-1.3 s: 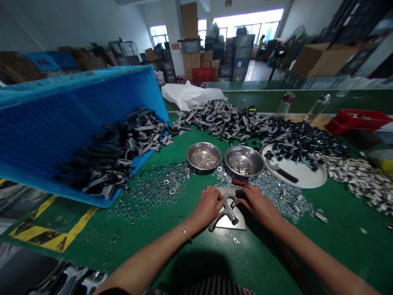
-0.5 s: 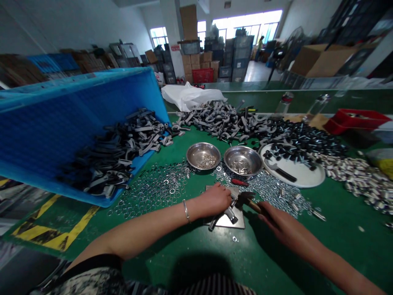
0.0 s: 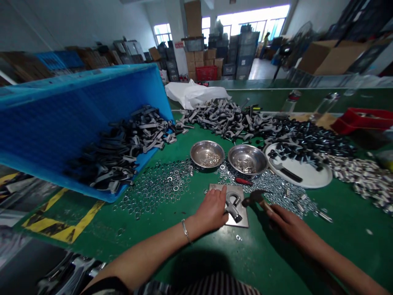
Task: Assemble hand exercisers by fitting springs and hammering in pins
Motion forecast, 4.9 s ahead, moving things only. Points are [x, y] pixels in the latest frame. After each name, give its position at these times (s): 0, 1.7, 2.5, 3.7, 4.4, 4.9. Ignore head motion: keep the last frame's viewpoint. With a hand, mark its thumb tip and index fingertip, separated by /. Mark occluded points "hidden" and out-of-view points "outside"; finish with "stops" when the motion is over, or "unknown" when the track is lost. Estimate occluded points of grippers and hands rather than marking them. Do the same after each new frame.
red-handled screwdriver: [242, 181] [236, 182] hidden [268, 193] stops
left hand: [229, 213]/[227, 187] [228, 210]/[224, 198] [210, 158]/[208, 154] [226, 206]/[227, 202] [222, 210]/[229, 202] [203, 161]/[203, 162]
right hand: [267, 211]/[266, 217] [228, 187]/[232, 192] [209, 161]/[212, 159] [243, 192]/[244, 195] [230, 203]/[228, 203] [241, 216]/[227, 205]

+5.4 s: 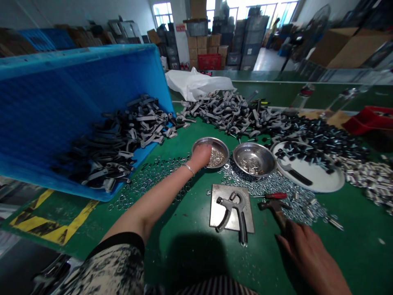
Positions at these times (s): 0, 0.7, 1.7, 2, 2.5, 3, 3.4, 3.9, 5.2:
wooden-handled claw hammer: [285, 227] [267, 226] [279, 222] [273, 213] [269, 207] [273, 218] [277, 223] [276, 226] [274, 228]
left hand: [209, 155]/[210, 153] [229, 193]/[228, 193] [236, 192]/[233, 193] [237, 195]/[235, 193] [202, 157]/[204, 159] [211, 159]/[208, 155] [215, 159]/[215, 161] [233, 202]/[233, 202] [229, 214]/[235, 205]
right hand: [279, 232]/[280, 221] [263, 221]/[259, 233] [271, 218]/[267, 225] [268, 208]/[265, 218] [267, 203]/[259, 210] [271, 216]/[262, 220] [270, 217]/[264, 219] [269, 217]/[265, 223] [270, 227]/[265, 229]

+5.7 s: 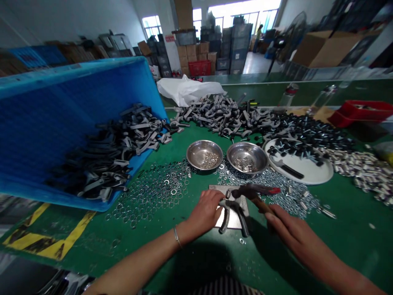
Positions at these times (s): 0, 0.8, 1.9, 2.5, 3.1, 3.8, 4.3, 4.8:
grey and black hand exerciser: [232, 210] [232, 209] [173, 220] stops
wooden-handled claw hammer: [270, 213] [253, 198] [289, 236] stops
metal coil spring: hidden hidden hidden [244, 202] [230, 224] [224, 235] [224, 237] [223, 221]
left hand: [223, 207]/[227, 200] [221, 203]/[220, 203] [198, 185]/[201, 186] [213, 181]/[213, 182] [196, 184]/[196, 181] unknown
right hand: [266, 216]/[260, 216] [247, 199]/[251, 204] [265, 182]/[265, 178] [247, 196]/[247, 198] [234, 222]/[234, 226] [229, 230]/[228, 236] [230, 231]/[228, 234] [228, 217]/[226, 216]

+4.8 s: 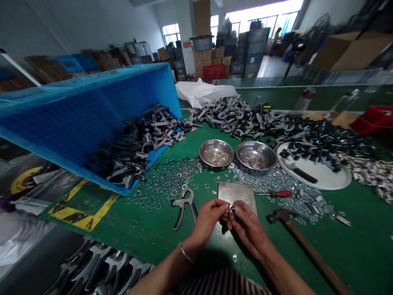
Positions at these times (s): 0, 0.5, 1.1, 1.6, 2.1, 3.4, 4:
metal coil spring: [232, 211] [233, 216] [236, 218] [234, 210] [233, 203] [245, 219] [186, 189]
grey and black handle piece: hidden hidden hidden hidden hidden [241, 239] [188, 198]
left hand: [231, 206]/[231, 207] [234, 218]/[232, 214] [234, 219]/[232, 216] [153, 182]/[158, 174] [151, 164]/[153, 156] [246, 248]/[251, 227] [194, 187]/[197, 192]
right hand: [236, 206]/[235, 207] [238, 213]/[237, 217] [240, 216]/[236, 215] unknown

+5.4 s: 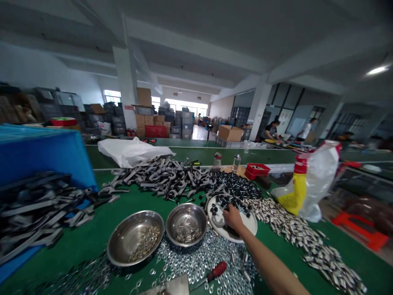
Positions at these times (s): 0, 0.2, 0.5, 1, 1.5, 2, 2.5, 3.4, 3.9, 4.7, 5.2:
black adjustment knob screw: [225, 212] [221, 224] [211, 250] outside outside outside outside outside outside outside outside
right hand: [222, 206]/[223, 203] [219, 239]/[216, 233] unknown

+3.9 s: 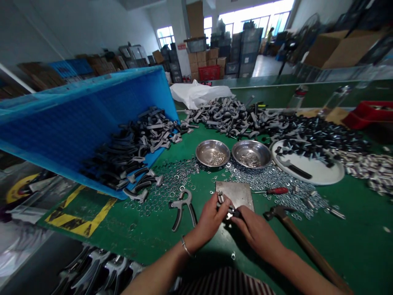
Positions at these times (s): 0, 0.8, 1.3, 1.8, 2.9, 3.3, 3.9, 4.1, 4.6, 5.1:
metal coil spring: [220, 197] [224, 197] [223, 197] [224, 198] [225, 202] [224, 205] [228, 198] [231, 199] [230, 198] [234, 197]
grey and black handle piece: [227, 210] [231, 207] [228, 209] [230, 210] [231, 214] [231, 216] [233, 210] [235, 208] [235, 210] [238, 207]
black adjustment knob screw: [236, 213] [238, 207] [236, 208] [237, 210] [237, 217] [238, 219] [241, 213] [240, 209] [241, 211] [243, 207]
left hand: [227, 201]/[228, 204] [231, 200]/[231, 202] [230, 198]/[230, 201] [230, 200]/[229, 203] [232, 205]/[230, 209] [232, 208]/[231, 211] [235, 202]/[235, 204] [238, 201]/[239, 203] [236, 198]/[236, 201] [238, 196]/[235, 199]
right hand: [233, 216]/[235, 223] [241, 199]/[238, 226] [237, 208]/[239, 209] [237, 207]/[240, 212] [238, 215]/[236, 231] [238, 215]/[237, 235] [239, 213]/[239, 222] [240, 210]/[238, 223] [241, 209]/[242, 220] [243, 203]/[240, 224]

